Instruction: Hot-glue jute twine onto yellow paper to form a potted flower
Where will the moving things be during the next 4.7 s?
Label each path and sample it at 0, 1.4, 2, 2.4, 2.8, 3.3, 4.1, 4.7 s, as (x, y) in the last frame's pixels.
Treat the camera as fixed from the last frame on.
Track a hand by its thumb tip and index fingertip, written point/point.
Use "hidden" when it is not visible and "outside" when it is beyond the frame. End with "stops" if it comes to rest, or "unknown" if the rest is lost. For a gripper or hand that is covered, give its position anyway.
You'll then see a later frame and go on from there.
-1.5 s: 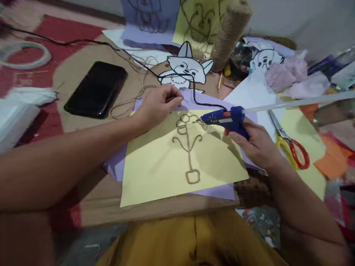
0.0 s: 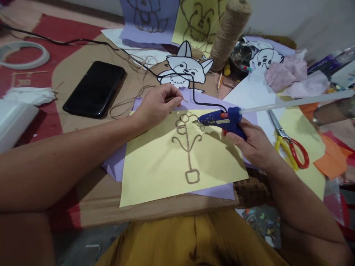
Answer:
blue hot glue gun: (225, 120) (245, 100) (240, 102) (238, 103) (268, 78) (275, 79) (259, 86) (257, 87)
loose length of jute twine: (125, 103) (125, 103) (113, 107) (134, 94) (146, 73) (143, 76) (142, 78) (141, 79)
left hand: (181, 101)/(182, 102) (186, 99)/(183, 104) (194, 104)/(189, 107) (192, 93)/(184, 98) (215, 67)/(209, 72) (203, 71)/(201, 74) (206, 73)/(201, 83) (207, 74)/(201, 87)
right hand: (225, 135)/(221, 124) (247, 100)/(244, 109) (231, 99)/(228, 98) (239, 111)/(243, 109) (248, 100)/(252, 92) (251, 105)/(253, 96) (244, 108)/(243, 102) (241, 109)/(241, 102)

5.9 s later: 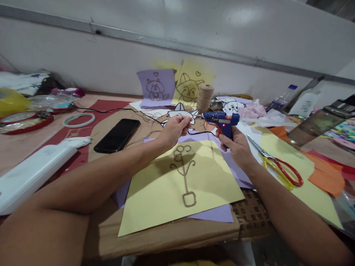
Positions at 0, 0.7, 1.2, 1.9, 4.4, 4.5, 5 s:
blue hot glue gun: (223, 120) (224, 120) (224, 120) (223, 121) (232, 141) stops
loose length of jute twine: (153, 126) (153, 126) (153, 126) (153, 126) (149, 130) (149, 130) (147, 135)
left hand: (194, 118)/(191, 126) (191, 119)/(191, 127) (193, 119)/(191, 126) (193, 120)/(191, 124) (202, 118)/(196, 130) (202, 120)/(196, 131) (206, 124)/(200, 135)
right hand: (218, 134)/(218, 131) (218, 135)/(219, 131) (218, 135)/(219, 131) (218, 135)/(220, 132) (208, 117)/(197, 112) (210, 118)/(200, 113) (202, 125)/(200, 124)

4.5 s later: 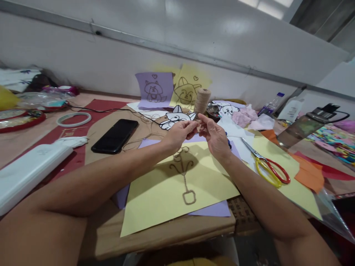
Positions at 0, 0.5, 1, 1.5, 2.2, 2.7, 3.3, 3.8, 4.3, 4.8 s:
loose length of jute twine: (151, 131) (149, 135) (145, 137) (146, 137) (155, 128) (142, 140) (156, 122) (203, 111) (198, 109) (211, 138)
left hand: (201, 122)/(195, 133) (205, 126)/(199, 136) (208, 132)/(200, 141) (206, 130)/(197, 136) (185, 125)/(184, 127) (178, 131)/(177, 132) (190, 121)/(187, 121) (189, 89)/(189, 94) (139, 56)/(143, 58) (140, 70)/(146, 72)
right hand: (209, 121)/(200, 116) (202, 126)/(199, 125) (207, 125)/(209, 133) (207, 123)/(203, 121) (204, 131)/(200, 130) (195, 149)/(192, 149) (196, 145)/(197, 133) (200, 117)/(194, 123) (205, 126)/(206, 128) (229, 135)/(229, 136)

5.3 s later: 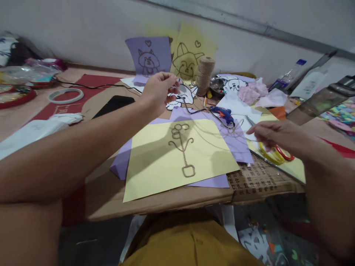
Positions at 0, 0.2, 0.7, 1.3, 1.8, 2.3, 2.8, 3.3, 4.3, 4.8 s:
loose length of jute twine: (217, 134) (215, 138) (209, 133) (208, 134) (212, 139) (232, 134) stops
left hand: (176, 78)/(175, 80) (189, 97)/(187, 98) (212, 110)/(204, 116) (204, 112)/(205, 112) (199, 135)/(198, 138) (203, 174)/(193, 164) (202, 171)/(194, 162) stops
right hand: (252, 128)/(249, 134) (234, 121)/(230, 117) (204, 106)/(206, 110) (203, 110)/(204, 118) (199, 121)/(198, 123) (191, 129)/(189, 130) (191, 129)/(188, 131) (189, 130)/(187, 132) (188, 131)/(188, 135) (192, 126)/(192, 130)

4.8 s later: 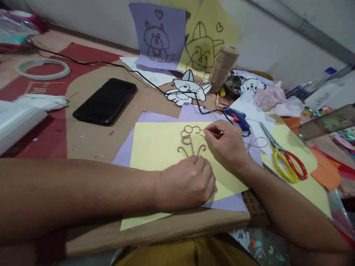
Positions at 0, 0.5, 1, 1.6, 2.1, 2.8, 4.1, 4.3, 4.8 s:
blue hot glue gun: (237, 117) (237, 117) (237, 117) (237, 117) (237, 117) hidden (284, 89) (281, 89) (301, 87)
loose length of jute twine: (253, 144) (254, 143) (254, 143) (256, 144) (256, 144) (228, 158) stops
white paper sheet: (252, 112) (252, 112) (252, 112) (252, 112) (252, 112) (252, 112) (252, 112) (252, 112) (243, 97)
left hand: (216, 186)/(204, 177) (220, 170)/(209, 163) (195, 127)/(187, 127) (192, 102)/(187, 109) (240, 125)/(233, 123) (238, 193)/(236, 195) (236, 138)/(230, 140) (235, 117)/(234, 117) (232, 104)/(230, 107)
right hand: (206, 131)/(206, 135) (216, 125)/(217, 128) (216, 127)/(216, 130) (218, 127)/(219, 130) (232, 115)/(233, 119) unknown

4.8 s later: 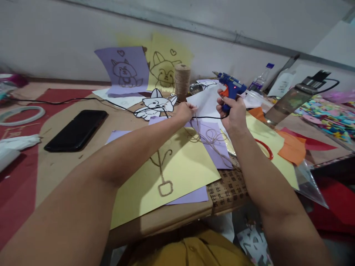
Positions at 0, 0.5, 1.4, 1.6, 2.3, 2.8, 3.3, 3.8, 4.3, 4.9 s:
blue hot glue gun: (231, 86) (222, 84) (181, 130) (181, 130) (180, 131) (181, 132) (181, 132) (180, 132) (178, 133) (181, 133)
left hand: (197, 110)/(196, 112) (199, 139)/(200, 141) (205, 210)/(212, 215) (207, 214)/(211, 214) (204, 212)/(209, 213) (205, 216)/(210, 214) (204, 206)/(210, 214) (205, 208)/(210, 213) (205, 209)/(208, 214) (206, 212)/(210, 214)
right hand: (223, 98)/(228, 94) (213, 98)/(219, 94) (186, 141)/(185, 136) (185, 142)/(187, 138) (184, 142)/(186, 137) (185, 143)/(187, 138) (186, 143)/(185, 136) (185, 143)/(184, 136) (184, 143)/(182, 134) (187, 144)/(185, 134)

